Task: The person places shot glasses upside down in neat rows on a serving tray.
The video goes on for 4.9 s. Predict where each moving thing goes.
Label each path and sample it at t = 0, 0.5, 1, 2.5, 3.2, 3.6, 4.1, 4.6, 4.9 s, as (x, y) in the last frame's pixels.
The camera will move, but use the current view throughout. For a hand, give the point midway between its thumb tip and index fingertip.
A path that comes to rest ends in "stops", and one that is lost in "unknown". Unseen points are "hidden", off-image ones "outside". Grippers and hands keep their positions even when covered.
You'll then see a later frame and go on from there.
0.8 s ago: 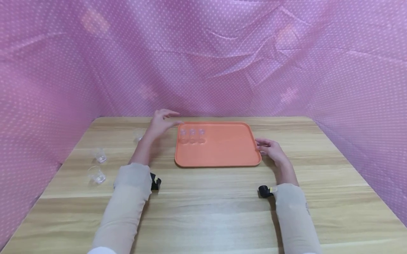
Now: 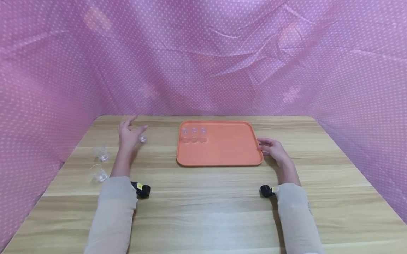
clear shot glass: (142, 136) (142, 136) (142, 135) (144, 135) (154, 126) (168, 119) (185, 114) (198, 115) (204, 117)
left hand: (139, 121) (139, 132) (140, 136) (143, 136) (153, 126) (167, 121) (182, 117) (195, 119) (201, 119)

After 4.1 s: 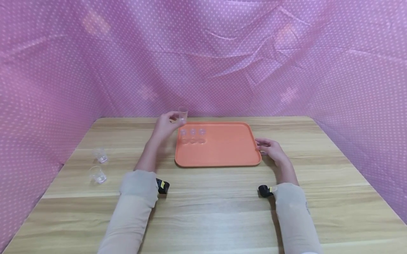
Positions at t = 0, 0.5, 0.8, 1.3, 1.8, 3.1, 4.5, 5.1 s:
clear shot glass: (182, 115) (195, 116) (202, 117) (209, 119) (212, 124) (210, 133) stops
left hand: (180, 118) (192, 120) (198, 120) (204, 122) (207, 120) (208, 129) (209, 130) (195, 120)

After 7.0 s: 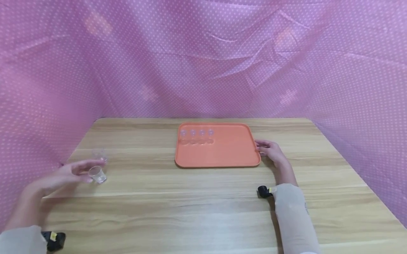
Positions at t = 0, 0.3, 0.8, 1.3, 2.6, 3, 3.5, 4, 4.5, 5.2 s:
clear shot glass: (97, 175) (97, 175) (98, 175) (98, 175) (127, 152) (142, 146) (160, 142) (175, 139) (187, 136) (201, 134)
left hand: (95, 169) (96, 175) (99, 178) (101, 177) (127, 152) (143, 147) (161, 144) (175, 140) (187, 139) (200, 136)

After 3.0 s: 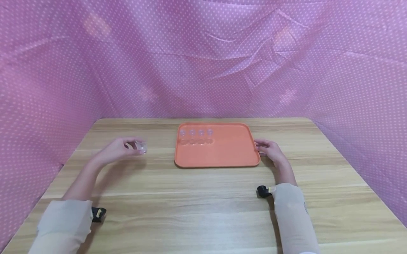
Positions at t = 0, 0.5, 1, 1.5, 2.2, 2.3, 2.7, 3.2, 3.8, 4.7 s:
clear shot glass: (141, 147) (159, 143) (174, 139) (186, 137) (200, 134) (202, 133) (210, 129) (218, 123) (222, 127) (218, 134)
left hand: (142, 147) (160, 144) (175, 140) (186, 139) (200, 136) (201, 135) (207, 130) (212, 126) (218, 124) (217, 130)

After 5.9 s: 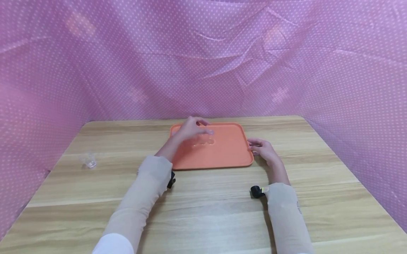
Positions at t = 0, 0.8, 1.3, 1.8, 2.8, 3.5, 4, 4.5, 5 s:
clear shot glass: (90, 161) (90, 161) (90, 161) (90, 161) (89, 160) (89, 161) (93, 160) (105, 149) (119, 139)
left hand: (206, 128) (144, 117) (103, 124) (81, 144) (89, 161) (91, 163) (95, 161) (107, 151) (120, 142)

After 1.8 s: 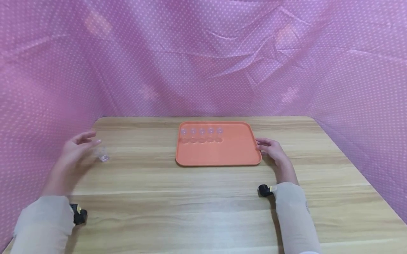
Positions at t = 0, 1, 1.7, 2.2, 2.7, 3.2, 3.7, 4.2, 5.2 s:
clear shot glass: (102, 155) (102, 154) (103, 155) (106, 154) (118, 144) (131, 135) (143, 132) (157, 130) (182, 123)
left hand: (95, 138) (102, 156) (104, 157) (107, 155) (119, 146) (132, 138) (143, 135) (156, 134) (180, 128)

